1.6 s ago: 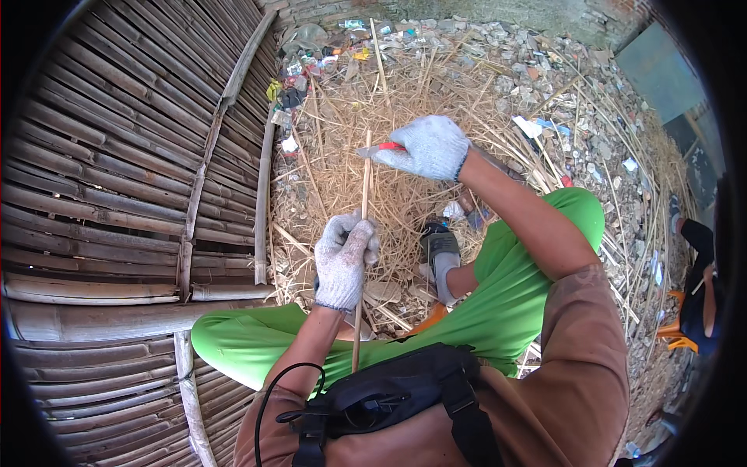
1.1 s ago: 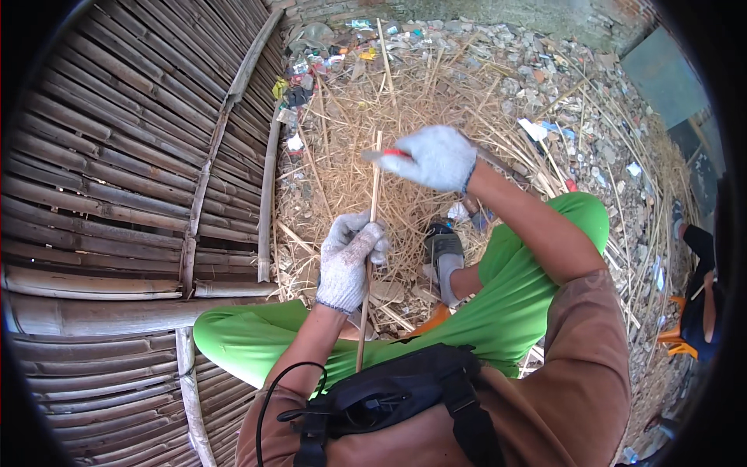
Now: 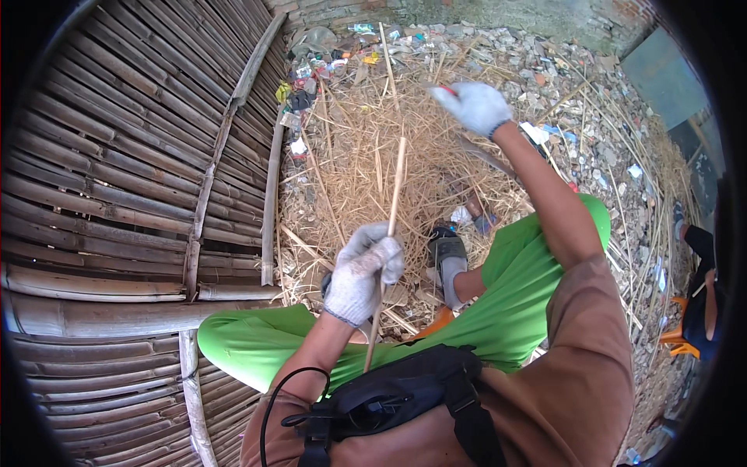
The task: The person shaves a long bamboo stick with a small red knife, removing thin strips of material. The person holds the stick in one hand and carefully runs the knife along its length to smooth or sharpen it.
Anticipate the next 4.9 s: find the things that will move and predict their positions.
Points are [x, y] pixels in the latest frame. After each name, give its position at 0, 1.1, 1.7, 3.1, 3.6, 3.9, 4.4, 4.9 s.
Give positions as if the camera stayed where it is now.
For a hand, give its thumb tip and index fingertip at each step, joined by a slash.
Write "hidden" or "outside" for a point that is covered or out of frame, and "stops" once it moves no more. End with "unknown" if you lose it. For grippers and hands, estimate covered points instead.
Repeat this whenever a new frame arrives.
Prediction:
long thin bamboo stick: [386, 251] [376, 254] [373, 255] [377, 251] [386, 250] [374, 251] stops
small red-handled knife: [448, 90] [394, 168] [400, 153] [411, 132] [445, 89] [395, 165] [399, 151] [387, 182]
left hand: [389, 241]/[388, 227] [379, 235]/[381, 223] [380, 237]/[375, 227] [385, 238]/[381, 226] [389, 243]/[385, 227] [379, 237]/[375, 223] [376, 230]/[376, 225] [371, 227]/[372, 226]
right hand: [424, 100]/[449, 111] [387, 181]/[413, 175] [392, 166]/[416, 163] [398, 139]/[423, 140] [421, 103]/[441, 109] [389, 171]/[411, 169] [389, 160]/[412, 159] [381, 196]/[404, 188]

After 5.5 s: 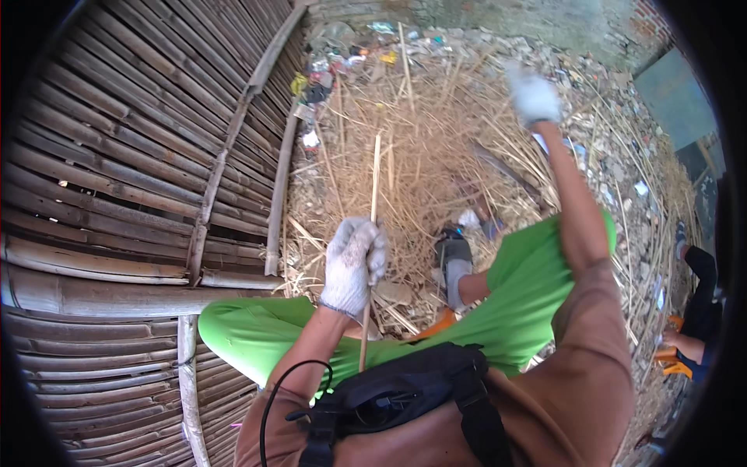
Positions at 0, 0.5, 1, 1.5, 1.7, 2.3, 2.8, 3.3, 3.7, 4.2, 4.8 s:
long thin bamboo stick: [371, 245] [376, 246] [375, 248] [387, 255] [378, 252] [376, 251] [382, 253] [379, 250] [379, 251] [373, 251] [379, 249]
small red-handled knife: [517, 72] [406, 163] [395, 175] [518, 54] [441, 104] [396, 177] [517, 55] [400, 169] [398, 175] [476, 83] [399, 169]
left hand: [364, 220]/[366, 218] [378, 216]/[380, 216] [379, 218]/[383, 217] [391, 232]/[394, 232] [383, 227]/[382, 224] [383, 228]/[378, 223] [385, 232]/[382, 225] [379, 226]/[382, 213] [381, 227]/[383, 219] [372, 229]/[373, 223] [382, 228]/[382, 217]
right hand: [486, 72]/[497, 84] [396, 175]/[419, 173] [390, 189]/[413, 182] [490, 56]/[501, 75] [435, 114]/[446, 116] [389, 191]/[414, 188] [496, 56]/[504, 71] [392, 181]/[415, 178] [390, 190]/[414, 185] [466, 91]/[477, 102] [393, 181]/[413, 176]

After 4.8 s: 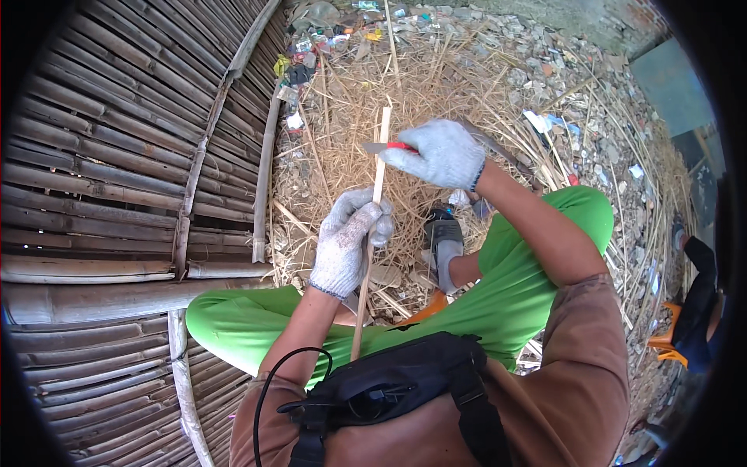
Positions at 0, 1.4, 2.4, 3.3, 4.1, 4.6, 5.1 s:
small red-handled knife: [394, 146] [399, 143] [406, 128] [404, 133] [449, 79] [403, 142] [405, 132]
left hand: [375, 209]/[376, 197] [377, 210]/[375, 203] [377, 212]/[380, 204] [373, 211]/[379, 205] [386, 223]/[387, 209] [376, 216]/[374, 200] [372, 212]/[371, 200]
right hand: [388, 159]/[410, 153] [392, 159]/[417, 156] [395, 142]/[420, 140] [393, 146]/[417, 145] [428, 85]/[453, 98] [392, 155]/[421, 154] [396, 146]/[420, 136]

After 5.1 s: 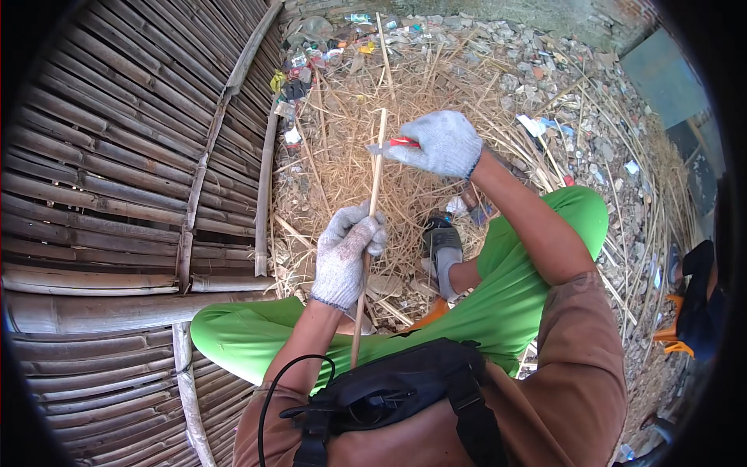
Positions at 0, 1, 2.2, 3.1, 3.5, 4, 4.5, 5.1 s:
long thin bamboo stick: [370, 236] [395, 229] [355, 263] [357, 262] stops
small red-handled knife: [398, 142] [418, 108] [374, 199] [372, 197] [458, 72] [374, 195] [372, 202] [385, 176]
left hand: [369, 221]/[368, 210] [389, 243]/[389, 234] [357, 214]/[364, 216] [356, 213]/[366, 219] [365, 223]/[377, 224] [355, 217]/[367, 216] [358, 217]/[367, 226] [362, 218]/[374, 219]
right hand: [390, 157]/[414, 146] [394, 122]/[409, 113] [368, 214]/[390, 202] [367, 208]/[384, 202] [439, 78]/[456, 94] [369, 208]/[386, 200] [367, 215]/[386, 205] [377, 191]/[395, 185]

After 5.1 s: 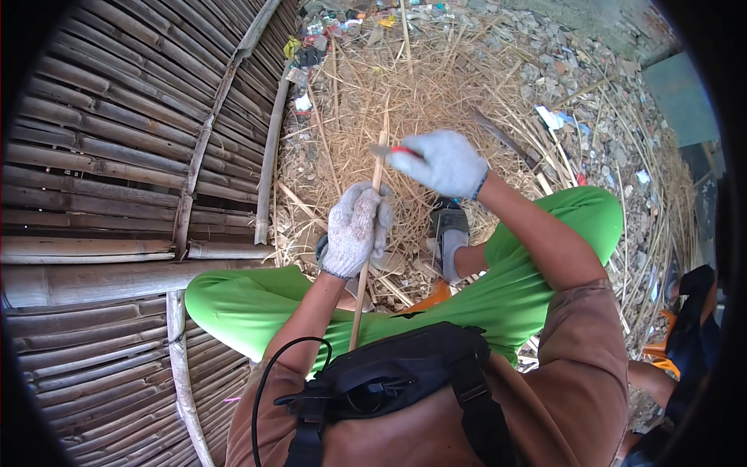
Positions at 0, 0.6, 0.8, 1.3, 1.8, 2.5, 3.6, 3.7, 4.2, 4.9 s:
small red-handled knife: [399, 149] [467, 57] [400, 140] [439, 89] [383, 168] [382, 168] [423, 102] [401, 130] [398, 123] [405, 117]
right hand: [391, 165]/[408, 161] [451, 62]/[466, 80] [392, 154]/[409, 152] [426, 96]/[443, 101] [377, 184]/[398, 169] [378, 184]/[397, 172] [409, 111]/[424, 111] [393, 142]/[413, 135] [386, 133]/[418, 138] [396, 129]/[420, 129]

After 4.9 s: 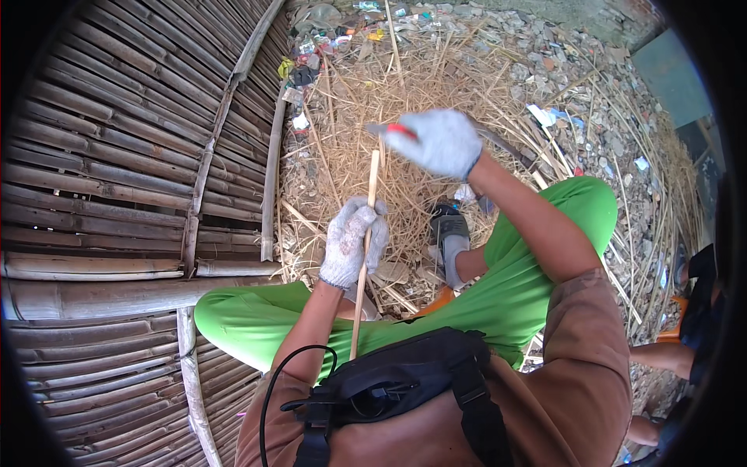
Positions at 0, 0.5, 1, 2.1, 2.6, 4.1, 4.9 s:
long thin bamboo stick: [365, 251] [376, 247] [413, 200] [464, 201] [428, 177] [385, 208] [372, 219]
small red-handled knife: [396, 128] [393, 144] [468, 57] [574, 51] [469, 85] [414, 147] [395, 171]
left hand: [371, 207]/[381, 209] [382, 208]/[394, 211] [404, 225]/[415, 227] [408, 275]/[417, 279] [407, 252]/[412, 249] [379, 250]/[394, 249] [371, 248]/[382, 253]
right hand: [387, 141]/[411, 139] [375, 164]/[386, 165] [450, 57]/[454, 74] [561, 45]/[569, 50] [442, 94]/[438, 111] [413, 156]/[423, 148] [388, 182]/[401, 175]

